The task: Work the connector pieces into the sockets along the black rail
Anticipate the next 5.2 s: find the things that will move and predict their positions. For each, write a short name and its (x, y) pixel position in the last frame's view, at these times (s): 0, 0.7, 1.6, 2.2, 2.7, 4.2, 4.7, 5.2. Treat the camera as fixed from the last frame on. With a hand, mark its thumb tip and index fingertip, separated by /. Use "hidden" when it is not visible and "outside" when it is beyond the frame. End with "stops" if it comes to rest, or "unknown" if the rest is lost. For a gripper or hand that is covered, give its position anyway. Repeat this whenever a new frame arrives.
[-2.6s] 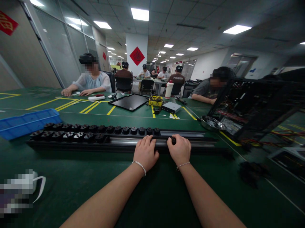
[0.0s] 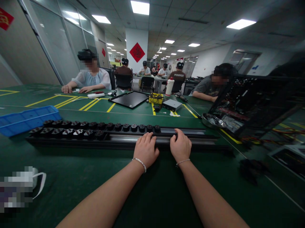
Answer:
black connector piece: (176, 136) (178, 137) (179, 136) (179, 136) (180, 136) (182, 136) stops
right hand: (175, 137)/(175, 130) (175, 138)/(177, 131) (176, 138)/(179, 131) (177, 138)/(180, 130) (178, 138)/(179, 129) (180, 138)/(181, 130) stops

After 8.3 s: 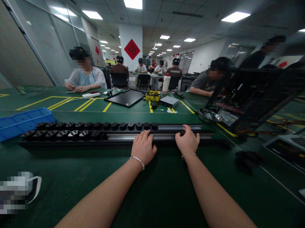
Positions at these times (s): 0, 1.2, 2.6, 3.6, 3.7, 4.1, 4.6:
black connector piece: (183, 132) (185, 133) (186, 133) (187, 132) stops
right hand: (180, 134)/(183, 126) (182, 133)/(186, 127) (184, 134)/(185, 127) (185, 134)/(185, 129) stops

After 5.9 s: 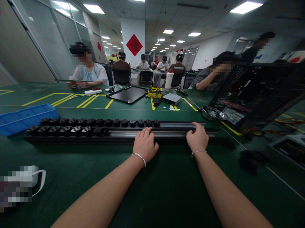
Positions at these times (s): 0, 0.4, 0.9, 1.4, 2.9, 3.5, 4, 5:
black connector piece: (194, 130) (196, 130) (196, 130) (196, 130) (198, 129) stops
right hand: (192, 132)/(192, 124) (192, 131)/(195, 124) (193, 132)/(194, 126) (194, 132)/(195, 125) (195, 132)/(196, 125) (195, 131)/(197, 127) (196, 132)/(197, 127) (197, 131)/(201, 125)

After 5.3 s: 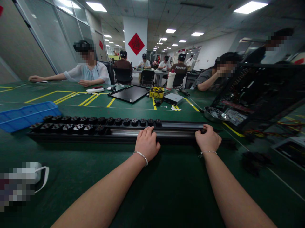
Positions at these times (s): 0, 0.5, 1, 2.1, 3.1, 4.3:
black connector piece: (203, 130) (204, 130) (206, 131) (208, 131) stops

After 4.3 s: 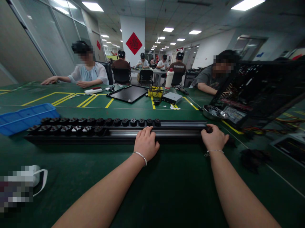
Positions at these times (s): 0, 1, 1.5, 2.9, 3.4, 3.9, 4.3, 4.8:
black connector piece: (209, 129) (211, 130) (211, 130) (213, 130) (214, 130) stops

